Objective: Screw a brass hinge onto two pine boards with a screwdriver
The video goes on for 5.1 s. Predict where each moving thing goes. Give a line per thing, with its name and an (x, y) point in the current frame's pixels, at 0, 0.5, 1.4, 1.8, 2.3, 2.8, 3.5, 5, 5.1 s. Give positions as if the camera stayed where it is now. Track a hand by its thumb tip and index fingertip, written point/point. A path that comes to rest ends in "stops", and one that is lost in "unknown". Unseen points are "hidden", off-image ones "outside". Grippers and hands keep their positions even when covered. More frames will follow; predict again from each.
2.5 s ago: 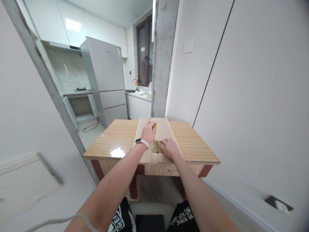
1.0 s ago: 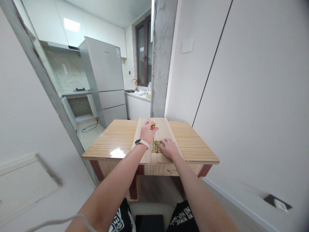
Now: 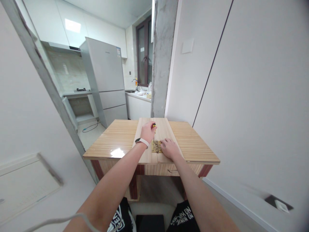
yellow and black screwdriver: (154, 129) (153, 129) (154, 130) (154, 130) (155, 128) (160, 134) (168, 144) (166, 147) (166, 147)
left hand: (156, 128)/(156, 124) (156, 127)/(155, 125) (155, 127)/(154, 126) (155, 128)/(155, 125) (157, 126)/(156, 123) (164, 136)/(163, 134) (142, 140)/(145, 140) (160, 138)/(161, 138) (160, 138)/(162, 137)
right hand: (161, 144)/(161, 142) (162, 144)/(160, 141) (162, 144)/(161, 142) (161, 144)/(160, 142) (162, 144)/(161, 142) (163, 142)/(164, 135) (167, 141)/(166, 141) (159, 152)/(164, 147) (159, 152)/(164, 147)

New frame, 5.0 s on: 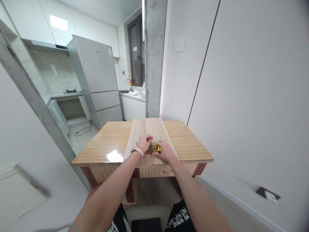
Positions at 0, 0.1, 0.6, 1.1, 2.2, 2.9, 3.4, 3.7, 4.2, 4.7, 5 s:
yellow and black screwdriver: (159, 149) (159, 149) (159, 149) (159, 149) (166, 138) (158, 131) (156, 128) (154, 128) (152, 130) stops
left hand: (152, 140)/(154, 139) (153, 140)/(155, 139) (154, 141)/(156, 140) (155, 141)/(156, 141) (154, 142)/(155, 141) (153, 142)/(154, 142) (154, 142)/(153, 143) (153, 141)/(153, 142) (150, 145)/(146, 133) (145, 150)/(142, 139) (144, 150)/(143, 141)
right hand: (152, 154)/(156, 149) (152, 154)/(156, 149) (152, 155)/(156, 149) (152, 154)/(156, 149) (162, 133)/(164, 137) (152, 129)/(157, 132) (148, 127)/(154, 131) (151, 125)/(153, 123) (153, 123)/(152, 125) stops

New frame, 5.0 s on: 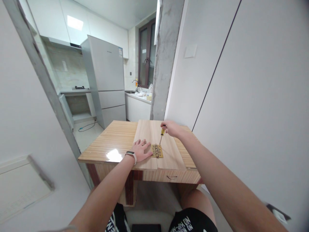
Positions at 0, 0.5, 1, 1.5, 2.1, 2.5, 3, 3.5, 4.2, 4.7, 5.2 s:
right hand: (164, 128)/(162, 129) (162, 128)/(161, 129) (156, 127)/(160, 129) (162, 128)/(160, 129) (163, 129)/(160, 128) (159, 127)/(163, 129) (164, 129)/(160, 128) (158, 127)/(161, 130) (159, 127)/(162, 129) (162, 128)/(159, 128) (158, 127)/(160, 129)

